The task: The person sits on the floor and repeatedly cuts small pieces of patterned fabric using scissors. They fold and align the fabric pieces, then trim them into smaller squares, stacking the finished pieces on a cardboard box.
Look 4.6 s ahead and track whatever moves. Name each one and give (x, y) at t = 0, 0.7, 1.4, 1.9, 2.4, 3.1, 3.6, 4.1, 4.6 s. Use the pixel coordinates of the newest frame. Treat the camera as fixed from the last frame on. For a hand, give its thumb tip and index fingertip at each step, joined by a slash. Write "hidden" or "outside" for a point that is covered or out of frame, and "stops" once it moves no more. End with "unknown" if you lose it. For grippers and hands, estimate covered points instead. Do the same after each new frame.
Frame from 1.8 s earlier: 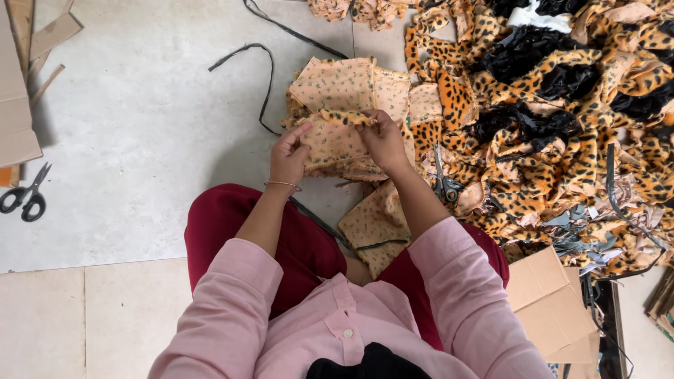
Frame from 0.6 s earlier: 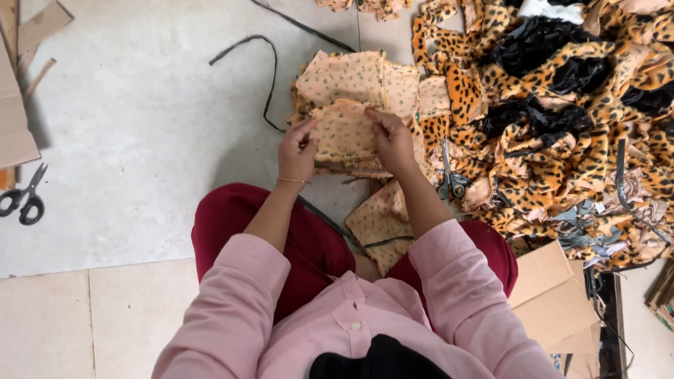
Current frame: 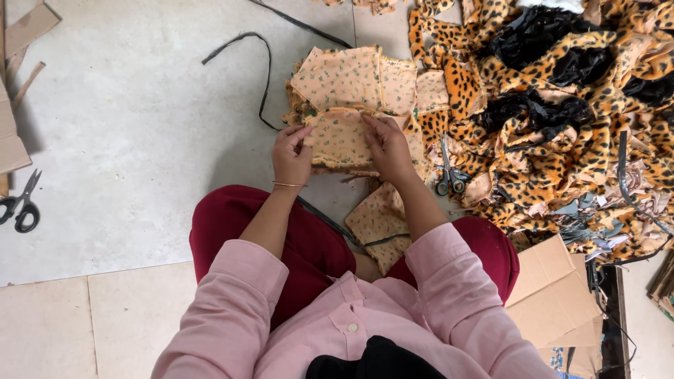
peach-backed leopard fabric panel: (339, 138) (372, 128) (481, 121) stops
rounded peach-backed fabric piece: (431, 92) (431, 92) (445, 84) (453, 73) (406, 104) (412, 97) (411, 104) (399, 100) (399, 100)
pentagonal peach-backed leopard fabric piece: (461, 88) (461, 88) (461, 88) (461, 88) (461, 88) (461, 88) (461, 88) (463, 84) (503, 97)
left hand: (306, 149)/(311, 127) (322, 140)/(322, 116) (438, 119)/(450, 106) (451, 85)/(434, 73) (385, 105)/(378, 82) (383, 93)/(388, 83) (400, 109)/(403, 103) (435, 126)/(443, 117) (470, 111)/(493, 67)
right hand: (370, 132)/(363, 114) (387, 125)/(386, 117) (427, 117)/(433, 101) (462, 128)/(450, 117) (428, 107)/(440, 88) (431, 99)/(447, 90) (425, 103)/(424, 100) (454, 121)/(458, 102) (518, 98)/(513, 90)

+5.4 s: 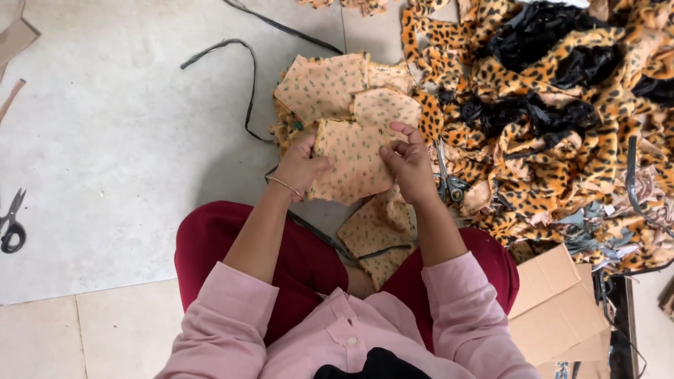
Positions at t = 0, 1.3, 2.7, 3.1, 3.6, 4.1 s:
pentagonal peach-backed leopard fabric piece: (353, 160) (318, 117) (307, 116) stops
angular peach-backed leopard fabric piece: (430, 114) (430, 114) (434, 123) (452, 116) (462, 149) (481, 143)
left hand: (336, 164)/(337, 141) (352, 140)/(355, 115) (421, 158)/(435, 141) (434, 146)/(443, 124) (449, 115)/(430, 110) (435, 149)/(423, 123)
right hand: (386, 148)/(395, 128) (354, 128)/(356, 103) (424, 143)/(428, 137) (449, 125)/(447, 114) (482, 131)/(484, 108) (483, 143)/(491, 129)

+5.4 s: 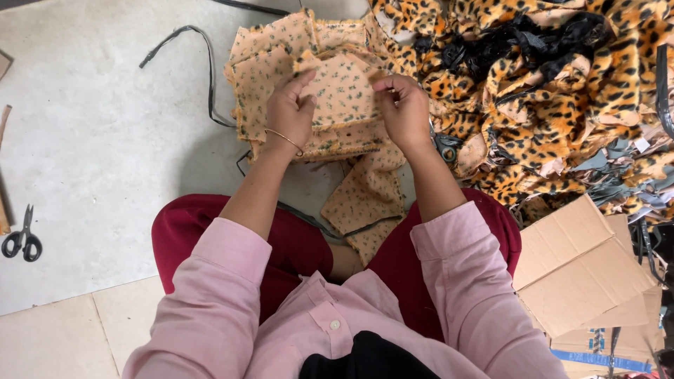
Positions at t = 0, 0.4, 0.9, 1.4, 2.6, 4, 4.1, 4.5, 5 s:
long curved peach-backed fabric piece: hidden hidden hidden (419, 94) (436, 87) (324, 69) (320, 60) (301, 55) (301, 58)
left hand: (312, 97)/(313, 70) (330, 102)/(333, 78) (344, 103)/(343, 73) (413, 122)/(422, 103) (437, 110)/(414, 55) (302, 67)/(288, 63) (295, 63)/(282, 54) (261, 72)/(259, 53) (293, 70)/(297, 56)
right hand: (383, 91)/(374, 88) (364, 98)/(353, 83) (367, 91)/(362, 86) (431, 92)/(431, 78) (455, 88)/(460, 81) (346, 74)/(350, 62) (340, 60)/(347, 39) (319, 42)/(324, 21) (305, 61)/(302, 47)

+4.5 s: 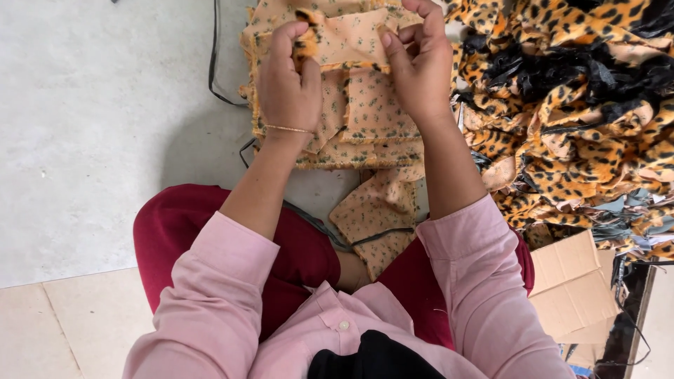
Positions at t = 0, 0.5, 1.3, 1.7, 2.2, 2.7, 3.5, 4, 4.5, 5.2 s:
long curved peach-backed fabric piece: (353, 40) (351, 44) (336, 40) stops
small peach-backed leopard fabric scrap: hidden hidden (452, 121) (483, 105) (405, 89) (400, 49) (407, 57) stops
notched peach-backed leopard fabric piece: hidden hidden hidden hidden hidden hidden (507, 106) (479, 118) (391, 117) (341, 104)
left hand: (302, 56)/(306, 32) (343, 60)/(351, 43) (410, 132)/(420, 116) (419, 134)/(427, 109) (381, 93)/(365, 32) (372, 72)/(377, 50) (438, 148)/(452, 110) (461, 151)/(489, 81) (378, 146)/(386, 99) (297, 78)/(308, 49)
right hand: (385, 32)/(401, 8) (363, 55)/(363, 35) (434, 135)/(455, 125) (491, 112)/(487, 114) (424, 90)/(437, 91) (435, 56)/(433, 57) (500, 113)/(506, 96) (492, 120)/(493, 127) (381, 128)/(395, 86) (369, 124)/(365, 140)

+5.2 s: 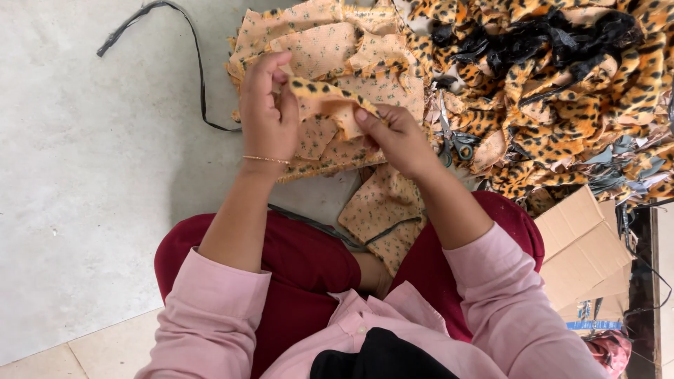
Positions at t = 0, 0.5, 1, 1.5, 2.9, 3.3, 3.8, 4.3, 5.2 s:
notched peach-backed leopard fabric piece: (329, 103) (319, 104) (313, 104) (307, 103) (294, 96) stops
squarish peach-backed leopard fabric piece: hidden hidden hidden hidden (478, 94) (542, 92) (539, 102) (495, 97) (440, 120)
left hand: (283, 88)/(290, 57) (286, 98)/(280, 66) (284, 69)/(283, 54) (256, 73)/(257, 51) (466, 151)/(469, 113) (504, 114)/(503, 91) (522, 67)/(501, 79) (454, 98)/(440, 84) (400, 91)/(391, 79)
right hand: (358, 117)/(357, 134) (367, 115)/(375, 103) (340, 153)/(332, 151) (342, 146)/(333, 141) (461, 109)/(461, 100) (508, 75)/(511, 63) (484, 123)/(492, 63) (500, 65)/(500, 52) (438, 108)/(439, 61)

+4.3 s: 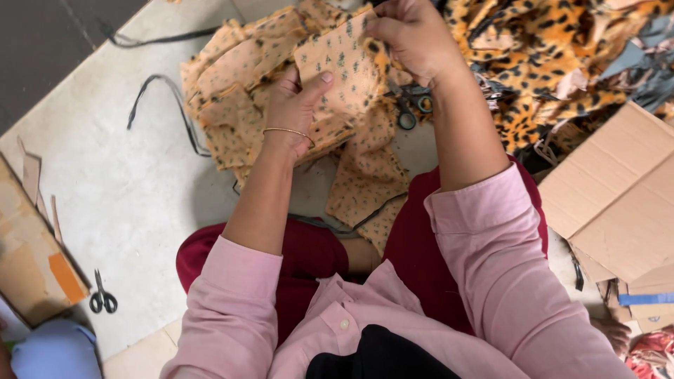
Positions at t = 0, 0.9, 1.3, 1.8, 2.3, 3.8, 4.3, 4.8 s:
squarish peach-backed leopard fabric piece: (339, 65) (302, 105) (310, 111) stops
narrow peach-backed leopard fabric strip: hidden hidden hidden (385, 35) (402, 64) (284, 72) (282, 72) (273, 78)
left hand: (332, 74)/(321, 66) (278, 88)/(279, 78) (290, 113)/(267, 81) (295, 102)/(292, 74) (404, 85)/(393, 43) (267, 63)/(263, 59) (267, 82)/(245, 42) (226, 103)/(219, 67)
right hand: (369, 23)/(361, 11) (323, 90)/(315, 44) (333, 94)/(319, 54) (397, 52)/(393, 36) (418, 65)/(404, 52) (299, 68)/(308, 42) (323, 70)/(315, 30) (324, 60)/(307, 44)

